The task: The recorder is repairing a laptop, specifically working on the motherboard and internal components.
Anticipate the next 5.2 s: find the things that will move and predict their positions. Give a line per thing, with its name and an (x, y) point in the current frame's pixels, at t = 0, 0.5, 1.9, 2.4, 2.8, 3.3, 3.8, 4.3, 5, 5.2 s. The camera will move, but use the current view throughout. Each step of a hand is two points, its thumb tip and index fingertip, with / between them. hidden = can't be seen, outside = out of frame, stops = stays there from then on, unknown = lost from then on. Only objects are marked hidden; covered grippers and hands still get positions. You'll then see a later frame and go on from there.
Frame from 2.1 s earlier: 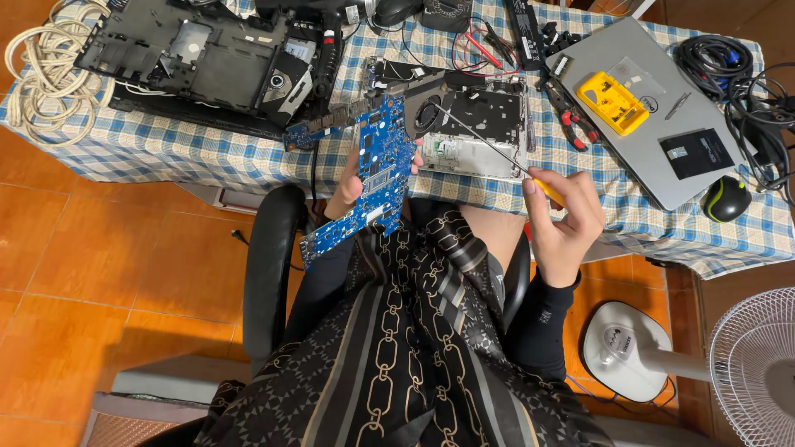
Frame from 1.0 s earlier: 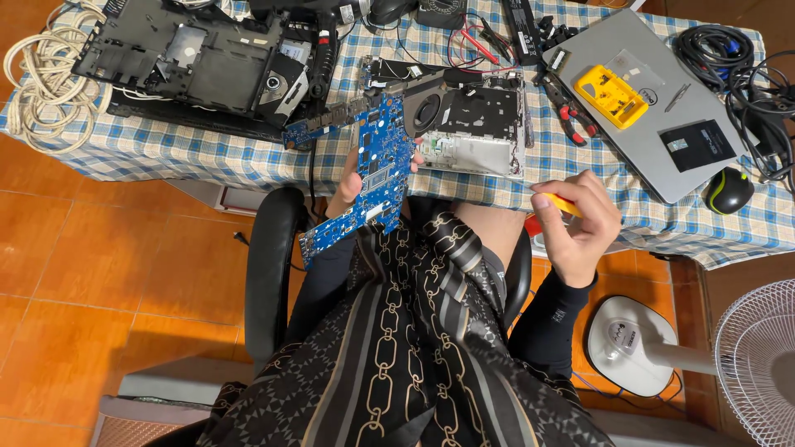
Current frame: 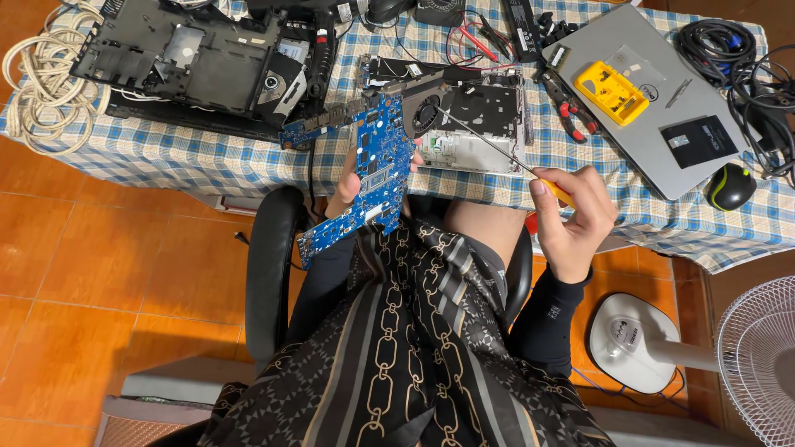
long screwdriver with yellow handle: (524, 168) (531, 171) (532, 166) (528, 164) (526, 164) (532, 177) (537, 171) (532, 163) (530, 154) (540, 152)
left hand: (349, 181)/(404, 146) (351, 178)/(404, 144) (353, 179)/(404, 141) (352, 179)/(406, 144) (353, 180)/(406, 144) (353, 179)/(406, 145) (352, 172)/(404, 134) (340, 174)/(396, 138) (330, 169)/(402, 134) (336, 173)/(405, 138)
right hand: (534, 181)/(541, 172) (542, 182)/(550, 176) (542, 177)/(551, 172) (537, 177)/(545, 170) (535, 179)/(545, 169) (546, 184)/(555, 180) (550, 183)/(557, 177) (546, 177)/(555, 170) (546, 176)/(558, 157) (553, 177)/(567, 153)

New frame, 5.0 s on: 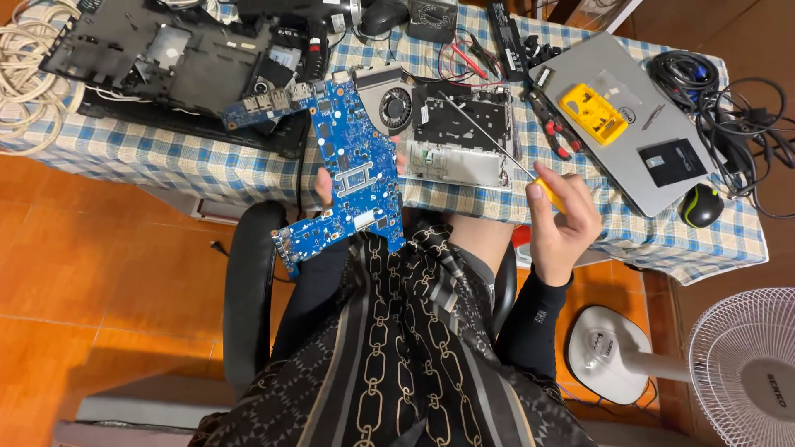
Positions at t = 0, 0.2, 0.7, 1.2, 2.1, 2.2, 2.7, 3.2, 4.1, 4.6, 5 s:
blue laptop motherboard with cooling fan: (355, 161) (358, 164) (366, 147) (364, 145) (361, 151) (361, 151) (365, 153) (373, 163) (381, 167) stops
long screwdriver with yellow handle: (515, 164) (525, 162) (533, 166) (525, 161) (538, 150) (538, 153) (515, 163) (510, 171) (520, 175) (525, 187) (519, 174)
left hand: (317, 170)/(391, 139) (323, 174)/(394, 143) (329, 148)/(391, 121) (324, 142)/(394, 119) (320, 150)/(397, 126) (321, 150)/(399, 129) (330, 156)/(405, 131) (336, 175)/(404, 149) (349, 183)/(406, 151) (346, 178)/(406, 142) (350, 182)/(407, 149)
right hand: (530, 185)/(542, 167) (536, 186)/(550, 164) (541, 187)/(566, 157) (536, 187)/(548, 165) (551, 183)/(560, 162) (549, 184)/(558, 163) (529, 186)/(540, 175) (521, 186)/(529, 176) (532, 190)/(540, 184) (539, 197)/(543, 192) (533, 190)/(539, 183)

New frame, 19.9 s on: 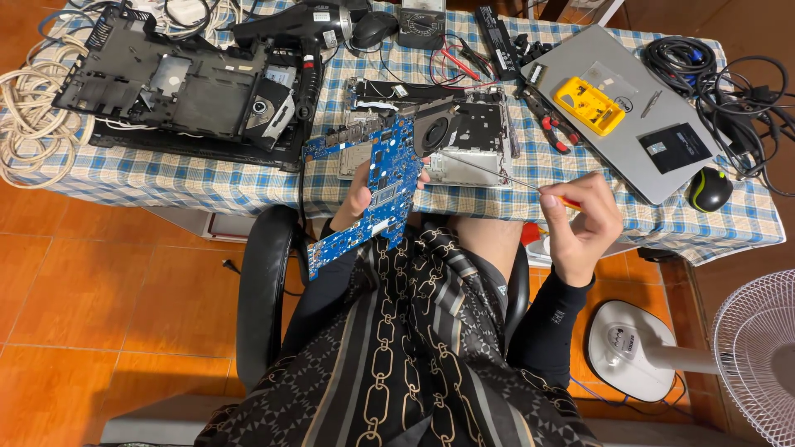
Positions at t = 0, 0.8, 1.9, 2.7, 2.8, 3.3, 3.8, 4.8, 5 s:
blue laptop motherboard with cooling fan: (394, 176) (396, 176) (399, 179) (398, 177) (399, 177) (382, 156) (327, 155) (348, 176) (359, 171)
long screwdriver with yellow handle: (527, 185) (532, 173) (536, 182) (530, 189) (534, 185) (548, 167) (490, 186) (468, 182) (468, 177)
left hand: (363, 190)/(412, 156) (364, 193)/(416, 159) (364, 194)/(418, 160) (369, 193)/(419, 167) (366, 194)/(419, 163) (350, 161)/(410, 134) (336, 192)/(323, 102) (361, 192)/(290, 106) (364, 217)/(310, 157)
right hand: (542, 192)/(549, 189) (548, 185)/(554, 181) (551, 190)/(558, 189) (543, 196)/(550, 192) (549, 192)/(557, 190) (559, 182)/(566, 167) (510, 199)/(510, 190) (486, 196)/(488, 185) (483, 192)/(485, 183)

